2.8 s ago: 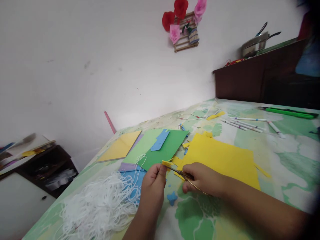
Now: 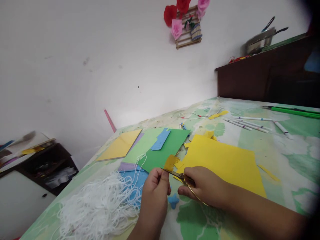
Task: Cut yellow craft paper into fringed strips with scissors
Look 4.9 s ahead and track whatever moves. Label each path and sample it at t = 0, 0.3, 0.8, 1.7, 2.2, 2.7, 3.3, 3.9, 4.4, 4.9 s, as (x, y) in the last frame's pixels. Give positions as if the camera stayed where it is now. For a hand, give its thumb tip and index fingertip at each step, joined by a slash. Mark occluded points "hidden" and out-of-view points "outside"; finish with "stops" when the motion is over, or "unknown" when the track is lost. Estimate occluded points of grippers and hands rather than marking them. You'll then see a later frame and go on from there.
gold-handled scissors: (182, 177) (183, 176) (183, 176) (184, 176) (184, 175) (188, 168) (197, 155) (189, 159) (206, 151) (229, 151)
small yellow paper strip: (171, 163) (170, 164) (171, 164) (169, 168) (168, 166) (163, 159) (181, 171) (180, 174) (191, 162) (218, 165)
left hand: (167, 170)/(168, 183) (167, 169)/(168, 181) (168, 169)/(170, 179) (172, 173)/(169, 180) (170, 168)/(168, 179) (162, 168)/(162, 173) (177, 178)/(178, 180) unknown
right hand: (178, 191)/(190, 186) (179, 190)/(192, 185) (182, 190)/(192, 184) (184, 186)/(193, 183) (182, 186)/(193, 182) (182, 175)/(190, 175) (187, 168)/(190, 165) (186, 179)/(187, 176) (198, 163)/(202, 164) (226, 162)/(229, 164)

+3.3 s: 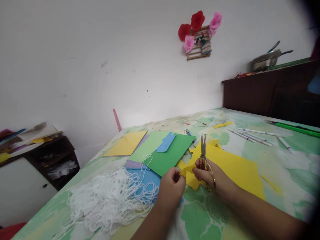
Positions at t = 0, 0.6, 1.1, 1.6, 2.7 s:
gold-handled scissors: (203, 158) (196, 161) (212, 155) (233, 158) (248, 188)
small yellow paper strip: (187, 171) (187, 173) (197, 163) (222, 170) hidden
large bright yellow paper sheet: (230, 171) (230, 171) (230, 171) (228, 174) (252, 185)
right hand: (193, 169)/(196, 167) (193, 178)/(193, 175) (205, 165)/(207, 167) (230, 168)/(233, 170) (259, 197)/(251, 187)

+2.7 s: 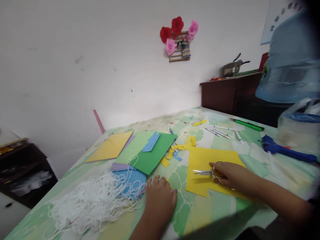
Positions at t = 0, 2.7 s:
gold-handled scissors: (211, 173) outside
large bright yellow paper sheet: (216, 171) (246, 233)
left hand: (175, 189)/(170, 187) outside
right hand: (217, 178)/(213, 173) outside

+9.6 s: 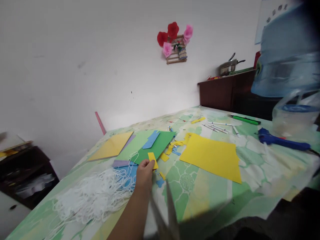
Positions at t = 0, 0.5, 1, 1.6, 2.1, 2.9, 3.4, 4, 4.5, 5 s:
gold-handled scissors: hidden hidden (172, 164) (173, 148) (167, 156) (165, 160) stops
small yellow paper strip: (153, 161) (152, 159) (158, 163) (162, 158) (154, 156) (155, 159) (156, 160) (156, 162) (156, 161) (155, 158)
left hand: (155, 159)/(152, 165) (155, 159)/(152, 163) (158, 160)/(158, 160) (163, 161)/(163, 161) (156, 156)/(157, 159) (158, 157)/(159, 162) (157, 156)/(159, 162) (157, 156)/(159, 161) (156, 157)/(158, 161) (156, 157)/(156, 158)

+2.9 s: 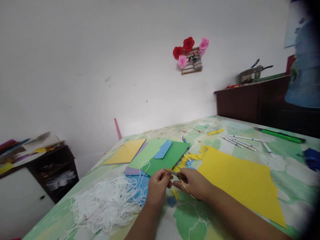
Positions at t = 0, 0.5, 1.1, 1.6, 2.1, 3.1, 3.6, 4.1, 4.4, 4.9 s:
small yellow paper strip: (168, 173) (168, 175) (169, 177) (169, 175) (168, 172) (169, 174) (170, 181) (169, 180) (170, 181) (172, 181)
right hand: (175, 183)/(183, 183) (175, 184)/(184, 184) (175, 185)/(185, 184) (175, 188)/(184, 184) (176, 190)/(185, 185) (177, 188)/(186, 183) (182, 189)/(190, 182) stops

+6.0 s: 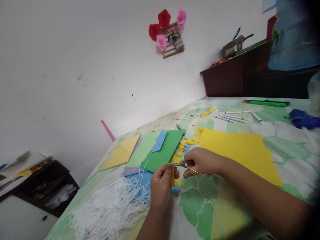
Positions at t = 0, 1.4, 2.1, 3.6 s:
left hand: (171, 164)/(174, 169) (168, 163)/(169, 166) (169, 163)/(170, 166) (168, 164)/(167, 167)

